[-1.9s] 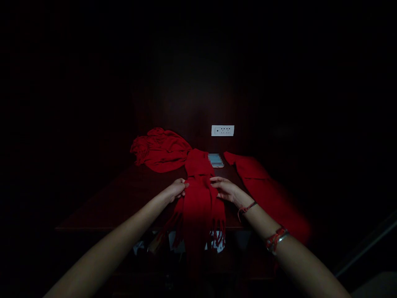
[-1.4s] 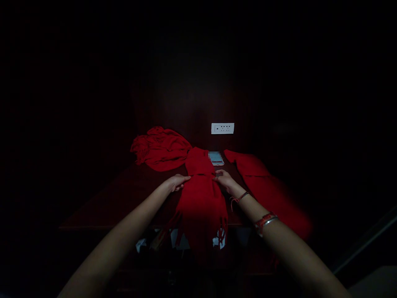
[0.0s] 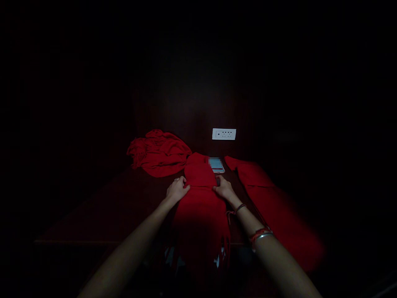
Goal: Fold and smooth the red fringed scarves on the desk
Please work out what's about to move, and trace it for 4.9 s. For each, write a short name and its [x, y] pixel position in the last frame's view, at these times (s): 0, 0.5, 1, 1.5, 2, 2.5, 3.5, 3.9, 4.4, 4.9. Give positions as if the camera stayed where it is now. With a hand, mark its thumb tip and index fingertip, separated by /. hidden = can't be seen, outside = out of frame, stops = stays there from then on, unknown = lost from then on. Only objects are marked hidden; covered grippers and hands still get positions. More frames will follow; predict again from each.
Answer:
red fringed scarf: [201, 204] [201, 207] [202, 204] [203, 204] [204, 204] [204, 209] [204, 205] [203, 206] [206, 208] [207, 210]
left hand: [188, 186]/[186, 183] [187, 187]/[188, 181] [185, 195]/[180, 196] [184, 212]/[177, 213] [186, 205]/[182, 213] [182, 211]/[181, 216] [182, 209]/[179, 211] [179, 205]/[178, 207] [189, 220]/[183, 220] [186, 220]/[186, 223]
right hand: [215, 187]/[215, 178] [217, 186]/[215, 182] [220, 195]/[220, 182] [225, 211]/[225, 197] [229, 220]/[228, 196] [232, 223]/[225, 202] [232, 212]/[228, 202] [229, 209]/[227, 209] [230, 221]/[232, 211] unknown

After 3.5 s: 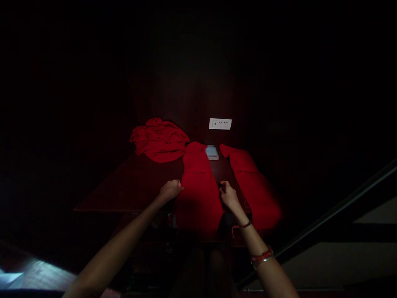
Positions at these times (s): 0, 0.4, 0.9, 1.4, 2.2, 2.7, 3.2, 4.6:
left hand: [182, 188]/[180, 190] [180, 186]/[179, 188] [188, 196]/[183, 196] [186, 196]/[186, 198] [188, 196]/[185, 195] [186, 183]/[185, 183] [188, 175]/[186, 177] [187, 174]/[187, 172]

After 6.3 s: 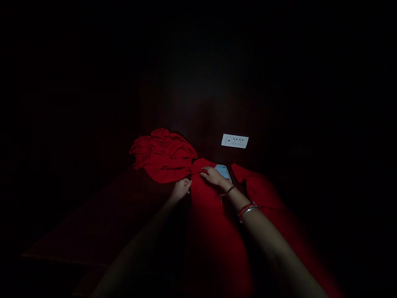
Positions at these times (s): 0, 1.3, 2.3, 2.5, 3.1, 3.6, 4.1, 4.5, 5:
red fringed scarf: [212, 217] [211, 214] [208, 213] [210, 213] [211, 217] [210, 221] [211, 224] [210, 231] [210, 233]
left hand: [191, 180]/[191, 184] [199, 202]/[193, 202] [198, 206]/[194, 205] [197, 205]/[188, 206] [199, 194]/[197, 181] [201, 198]/[200, 183] [199, 223]/[204, 205] [190, 237]/[195, 221] [197, 244]/[204, 223]
right hand: [201, 174]/[200, 171] [195, 172]/[193, 173] [189, 172]/[190, 171] [189, 172]/[189, 173] [203, 194]/[203, 182] [208, 202]/[213, 189] [226, 225]/[229, 208] [223, 237]/[224, 216] [214, 250]/[211, 225]

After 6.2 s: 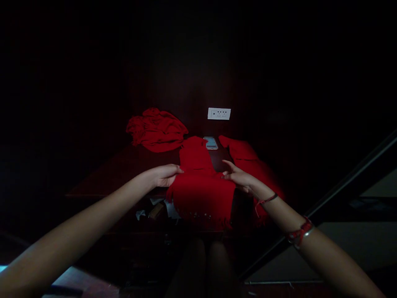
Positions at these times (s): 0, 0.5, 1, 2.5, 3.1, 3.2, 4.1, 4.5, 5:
red fringed scarf: [201, 176] [198, 175] [199, 178] [187, 181] [196, 173] stops
left hand: [185, 178]/[191, 178] [188, 161]/[180, 157] [192, 159]/[187, 151] [176, 169]/[176, 160] [178, 171]/[174, 161] [181, 170]/[174, 161] [181, 166]/[173, 159] [225, 156]/[225, 159] [220, 150]/[223, 151]
right hand: [224, 179]/[222, 161] [209, 165]/[214, 155] [205, 156]/[206, 149] [203, 184]/[203, 181] [215, 158]/[218, 159] [217, 150]/[222, 149] [231, 149]/[230, 150] [231, 155]/[229, 155] [253, 154]/[249, 155]

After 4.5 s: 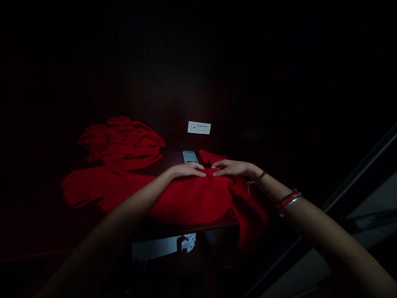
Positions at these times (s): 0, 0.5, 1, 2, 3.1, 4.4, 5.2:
red fringed scarf: [172, 197] [174, 197] [169, 197] [168, 195] [164, 194] stops
left hand: [208, 176]/[207, 178] [202, 170]/[205, 170] [207, 183]/[206, 173] [204, 199]/[201, 187] [133, 184]/[132, 173] [146, 195]/[156, 177] [147, 182]/[152, 174]
right hand: [214, 176]/[212, 175] [239, 176]/[234, 176] [232, 185]/[230, 178] [233, 207]/[232, 197] [170, 196]/[171, 185] [169, 194]/[164, 185] [174, 197]/[168, 185]

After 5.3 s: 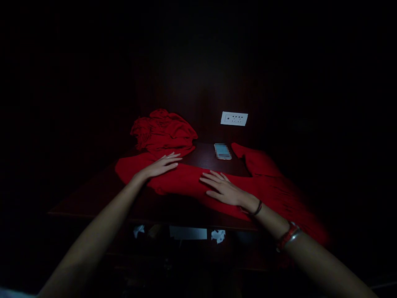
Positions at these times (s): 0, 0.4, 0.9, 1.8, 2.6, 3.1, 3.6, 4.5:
red fringed scarf: [198, 184] [202, 185] [206, 185] [206, 187] [207, 187] [209, 188] stops
left hand: [178, 166]/[182, 160] [155, 180]/[161, 170] [149, 187]/[153, 174] [150, 175]/[154, 169] [146, 201]/[147, 206] [150, 204]/[158, 188] [134, 179]/[140, 184] [146, 204]/[140, 179]
right hand: [208, 195]/[200, 181] [210, 215]/[199, 205] [172, 188]/[172, 171] [175, 207]/[163, 191] [181, 197]/[168, 192] [180, 208]/[167, 197] [175, 196]/[164, 193] unknown

